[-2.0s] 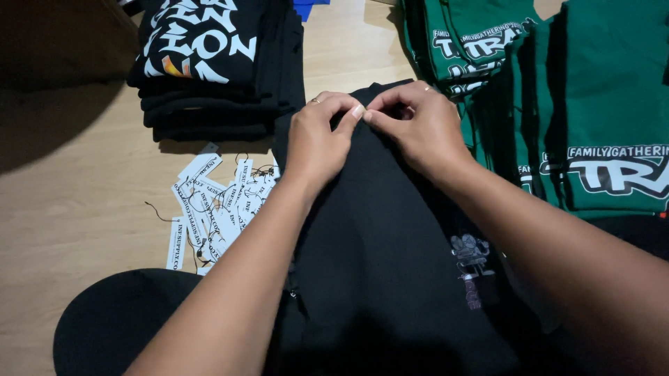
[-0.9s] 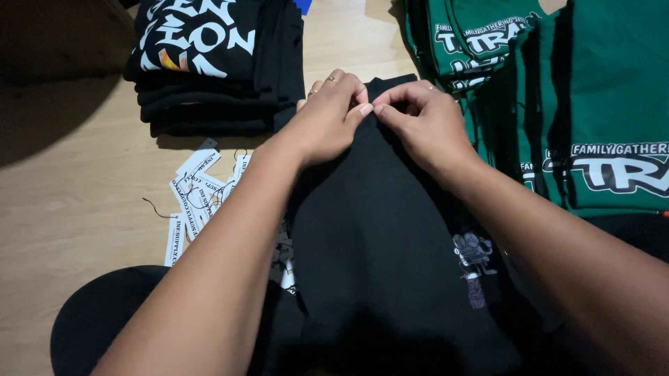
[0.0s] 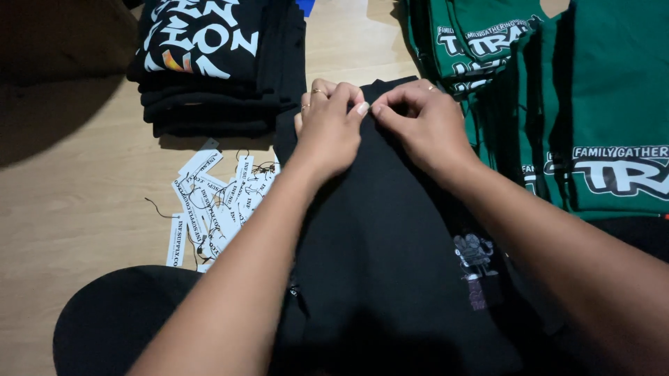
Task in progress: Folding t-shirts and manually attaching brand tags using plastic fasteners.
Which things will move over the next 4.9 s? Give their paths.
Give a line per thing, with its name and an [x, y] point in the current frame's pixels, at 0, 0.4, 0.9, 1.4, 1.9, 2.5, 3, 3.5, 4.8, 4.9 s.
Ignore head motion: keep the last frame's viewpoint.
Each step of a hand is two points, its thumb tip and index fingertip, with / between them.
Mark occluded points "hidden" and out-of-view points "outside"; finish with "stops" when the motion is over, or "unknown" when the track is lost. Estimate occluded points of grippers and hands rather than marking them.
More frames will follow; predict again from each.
white INF.SUPPLY.CO brand tag: hidden hidden hidden hidden hidden hidden hidden [327, 216] [373, 149] [374, 150]
left hand: [362, 105]/[359, 107] [362, 107]/[361, 110] [360, 108]/[359, 110] [358, 107]/[357, 107] [355, 107]/[359, 105] [359, 106]/[359, 106] [357, 109]/[348, 109] [313, 180]/[297, 179] [373, 146]/[352, 143] [374, 149]/[351, 147]
right hand: [379, 110]/[378, 107] [371, 110]/[375, 109] [375, 111]/[373, 109] [374, 108]/[378, 109] [374, 109]/[373, 107] [386, 102]/[383, 105] [385, 95]/[377, 95] [395, 96]/[385, 99] [404, 174]/[412, 174] [403, 171]/[415, 164]

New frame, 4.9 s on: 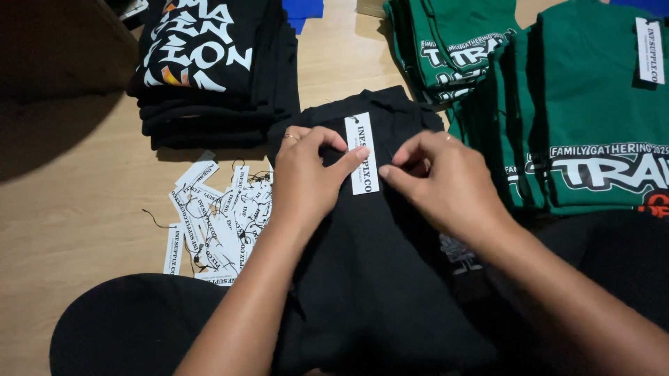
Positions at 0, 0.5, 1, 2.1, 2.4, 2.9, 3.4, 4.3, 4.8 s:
white INF.SUPPLY.CO brand tag: [362, 154] [368, 158] [371, 162] [371, 152] [392, 136] [400, 141] [399, 148] [364, 174] [360, 159]
left hand: [361, 153]/[340, 152] [363, 160]/[346, 156] [367, 172]/[350, 160] [375, 156]/[366, 141] [381, 189]/[367, 151] [382, 181]/[372, 168] [387, 183]/[378, 162] [340, 173]/[333, 137] [362, 153]/[359, 124]
right hand: [389, 172]/[400, 166] [391, 162]/[394, 163] [399, 185]/[402, 184] [375, 167]/[371, 167] [370, 162]/[389, 163] [378, 166]/[388, 151] [383, 144]/[389, 147] [375, 169]/[386, 217] [381, 166]/[375, 151]

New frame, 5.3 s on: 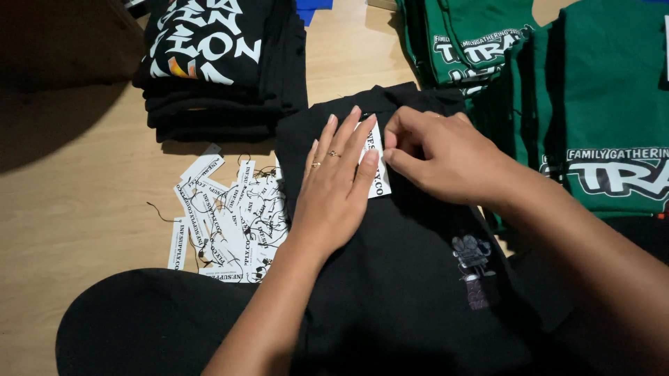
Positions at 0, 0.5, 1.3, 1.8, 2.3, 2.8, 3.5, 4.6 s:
right hand: [385, 158]/[394, 152] [386, 148]/[413, 158] [401, 134]/[403, 129] [398, 152]/[410, 148] [387, 147]/[429, 157] [389, 145]/[409, 140] [406, 117]/[414, 106] [395, 162]/[398, 156]

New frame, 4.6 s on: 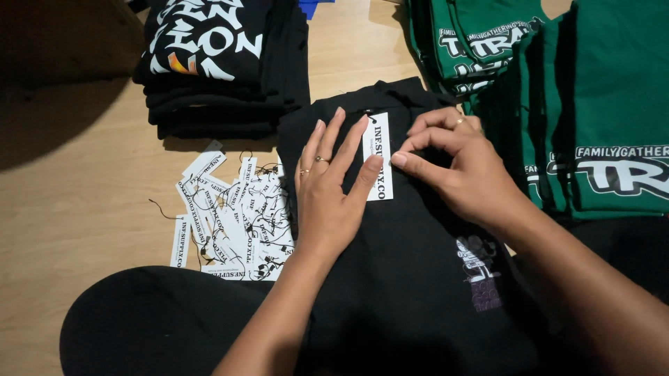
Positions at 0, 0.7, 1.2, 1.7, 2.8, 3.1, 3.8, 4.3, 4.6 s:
left hand: [378, 159]/[363, 119] [384, 154]/[368, 122] [341, 145]/[331, 114] [306, 120]/[299, 105] [313, 178]/[280, 171] [298, 178]/[286, 183] [289, 165]/[287, 171] [279, 162]/[273, 152] [281, 149]/[271, 140]
right hand: [397, 160]/[400, 154] [398, 146]/[403, 148] [423, 113]/[422, 109] [414, 96]/[418, 93] [447, 145]/[461, 137] [451, 142]/[473, 136] [448, 134]/[455, 128] [435, 135]/[450, 132] [463, 118]/[481, 100]

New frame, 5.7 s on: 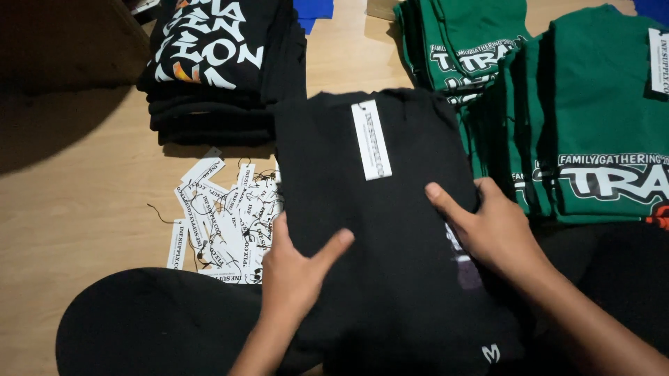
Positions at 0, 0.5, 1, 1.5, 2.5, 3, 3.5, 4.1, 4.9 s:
white INF.SUPPLY.CO brand tag: [371, 140] [371, 140] [366, 122] [373, 136] [384, 143] stops
left hand: [343, 233]/[281, 214] [344, 194]/[312, 158] [355, 151]/[364, 130] [376, 159]/[369, 130] [384, 155]/[386, 142] [379, 157]/[372, 113] [341, 154]/[319, 117] [317, 188]/[300, 156] [297, 171]/[287, 182]
right hand: [434, 186]/[469, 190] [428, 166]/[435, 129] [393, 159]/[384, 130] [384, 151]/[383, 146] [415, 146]/[419, 109] [416, 118]/[429, 79] [423, 130]/[434, 103] [446, 172]/[451, 157] [437, 153]/[455, 160]

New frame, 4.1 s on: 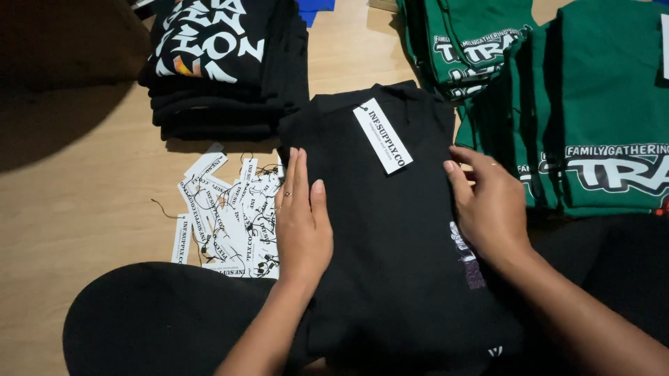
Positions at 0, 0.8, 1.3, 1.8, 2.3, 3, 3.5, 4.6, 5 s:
black t-shirt with small cartoon print: [389, 226] [385, 223] [386, 222] [390, 224] [484, 167] [633, 116] [621, 118] [626, 108] [626, 108]
left hand: [318, 182]/[300, 149] [298, 165]/[289, 176] [293, 152]/[285, 153] [307, 199]/[286, 179] [395, 131]/[369, 106] [562, 77]/[540, 58] [577, 130]/[528, 76] [435, 171]/[407, 123] [392, 203]/[365, 158]
right hand: [449, 164]/[454, 148] [440, 145]/[458, 152] [448, 125]/[455, 134] [470, 170]/[466, 180] [595, 119]/[596, 147] outside outside [493, 157]/[497, 121] [403, 196]/[395, 151]

